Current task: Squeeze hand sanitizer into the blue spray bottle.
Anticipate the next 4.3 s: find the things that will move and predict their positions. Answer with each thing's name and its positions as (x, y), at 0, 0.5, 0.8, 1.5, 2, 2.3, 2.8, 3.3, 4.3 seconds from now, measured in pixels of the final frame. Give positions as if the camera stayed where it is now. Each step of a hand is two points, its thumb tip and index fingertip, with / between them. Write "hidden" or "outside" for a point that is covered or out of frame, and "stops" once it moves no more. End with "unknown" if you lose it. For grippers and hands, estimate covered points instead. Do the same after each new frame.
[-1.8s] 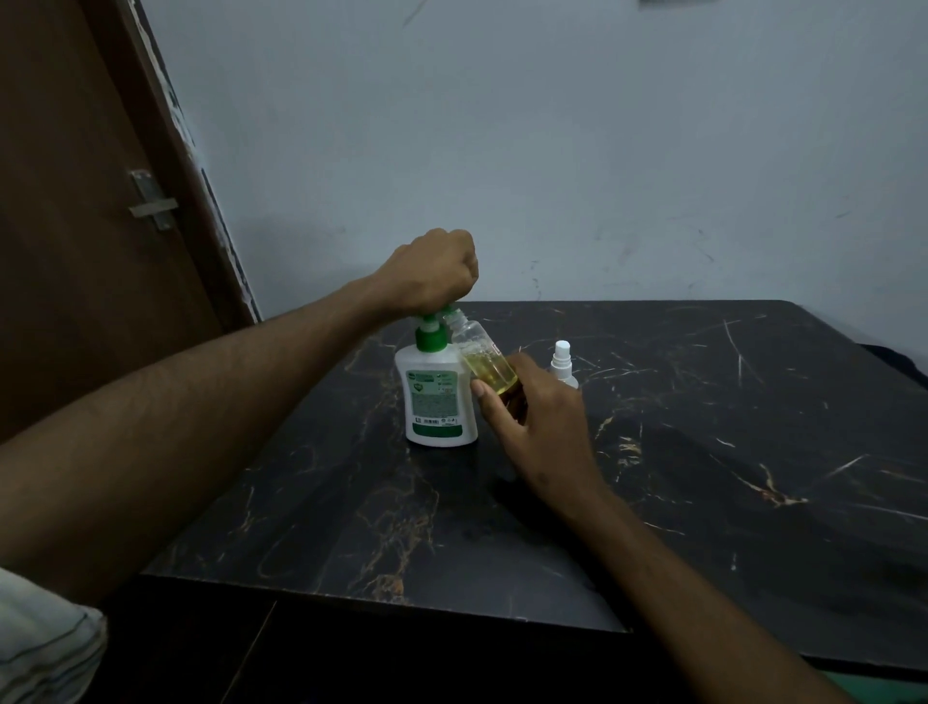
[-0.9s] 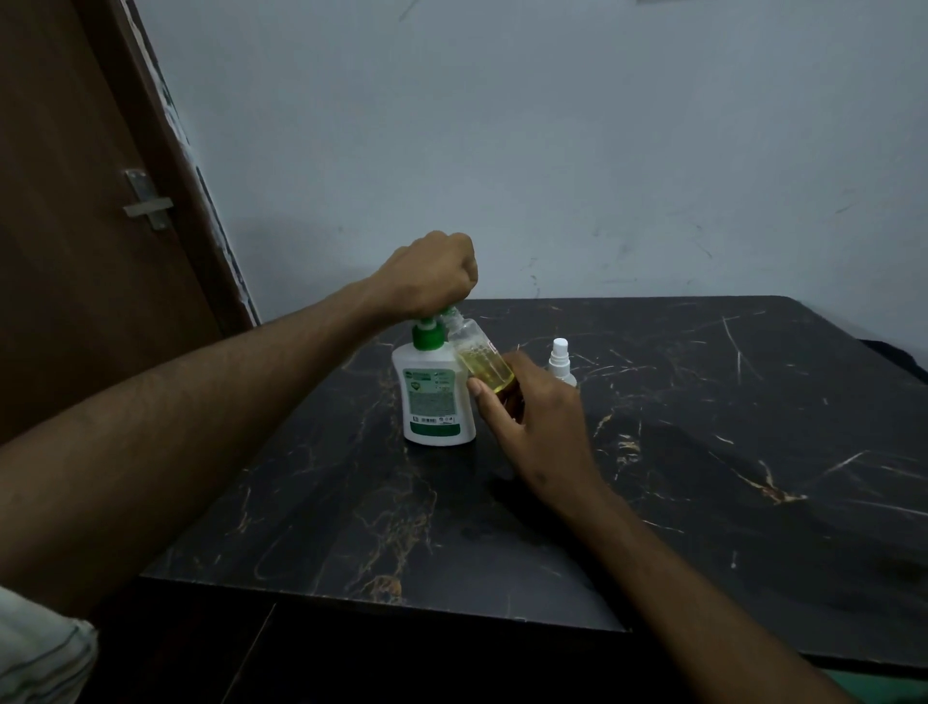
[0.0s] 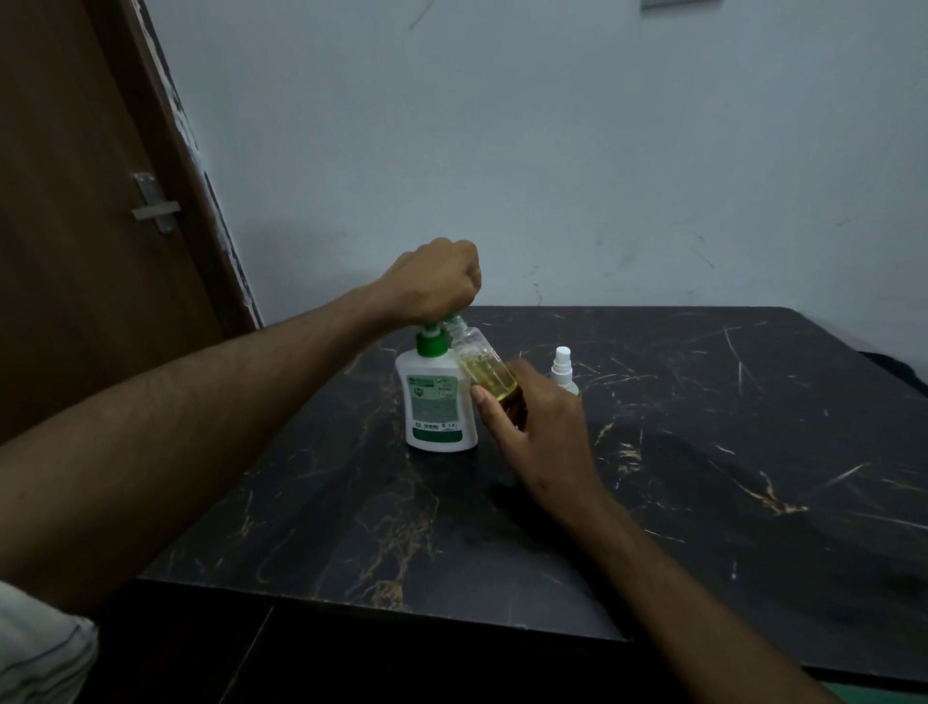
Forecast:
right hand: (479, 386)/(492, 390) (478, 384)/(492, 390) (478, 385)/(491, 390) (480, 385)/(493, 389) (480, 385)/(492, 388) (484, 379)/(493, 377) (491, 378)/(497, 375) (484, 379)/(492, 365) (479, 380)/(491, 363)

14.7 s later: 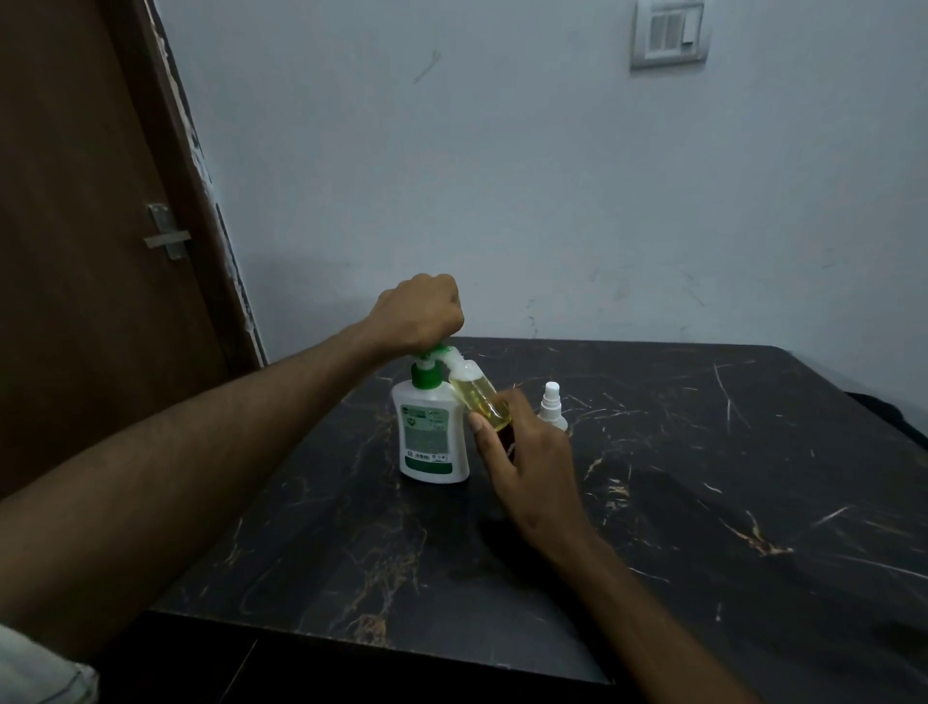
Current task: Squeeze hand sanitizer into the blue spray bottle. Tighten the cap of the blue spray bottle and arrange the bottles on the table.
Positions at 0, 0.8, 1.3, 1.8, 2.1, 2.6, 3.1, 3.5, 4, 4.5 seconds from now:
small clear bottle of yellow liquid: (481, 396) (495, 387) (496, 378) (479, 428) (482, 478) (478, 525) (484, 525) stops
blue spray cap with dip tube: hidden hidden hidden hidden (525, 479) (525, 479) (536, 478) (533, 477) (596, 520) (585, 462)
left hand: (442, 314)/(442, 317) (431, 319)/(438, 327) (397, 279)/(411, 292) (496, 464)/(486, 435) (495, 507)/(488, 483) (491, 554)/(484, 529) (499, 560)/(490, 529) stops
right hand: (477, 413)/(482, 412) (494, 405)/(492, 410) (491, 396)/(487, 401) (481, 459)/(464, 452) (479, 516)/(473, 503) (511, 557)/(519, 508) (549, 493)/(559, 481) (544, 486)/(552, 483) (611, 550)/(617, 537) (616, 478)/(608, 449)

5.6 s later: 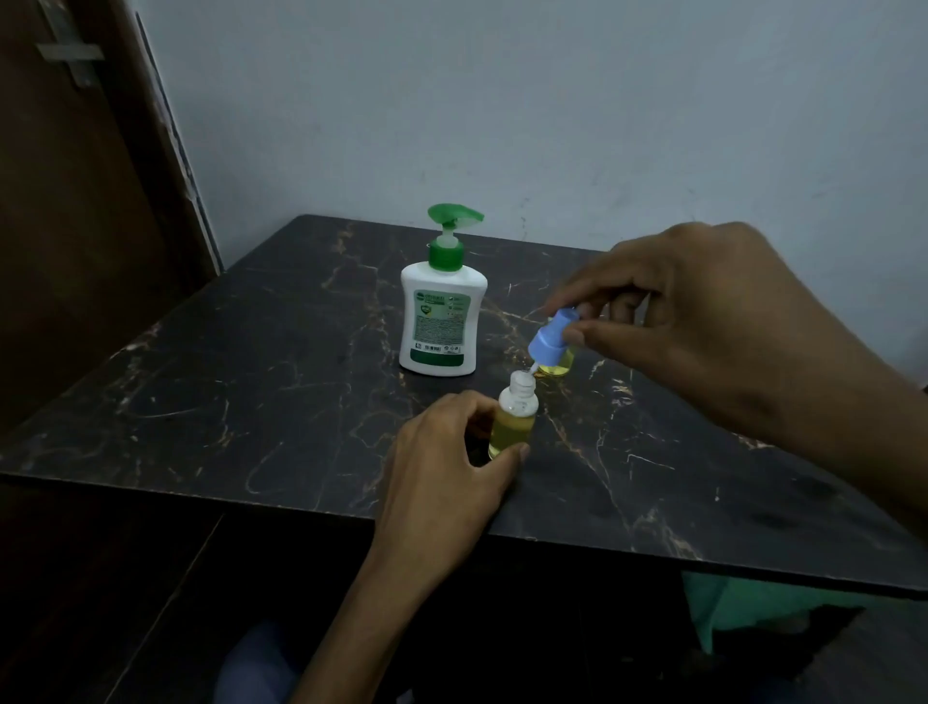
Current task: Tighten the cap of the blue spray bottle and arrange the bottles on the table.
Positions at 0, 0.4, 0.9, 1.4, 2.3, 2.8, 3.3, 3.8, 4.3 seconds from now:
blue spray cap with dip tube: (551, 338) (529, 361) (524, 375) (520, 378) (533, 384) (530, 375) (529, 378) (529, 370) (524, 378)
right hand: (569, 335)/(546, 315) (541, 348)/(515, 334) (531, 360)/(514, 348) (512, 361)/(525, 360) (542, 403)/(505, 411) (502, 400)/(523, 391) (530, 396)/(505, 386) (504, 394)/(519, 373) (523, 385)/(513, 376)

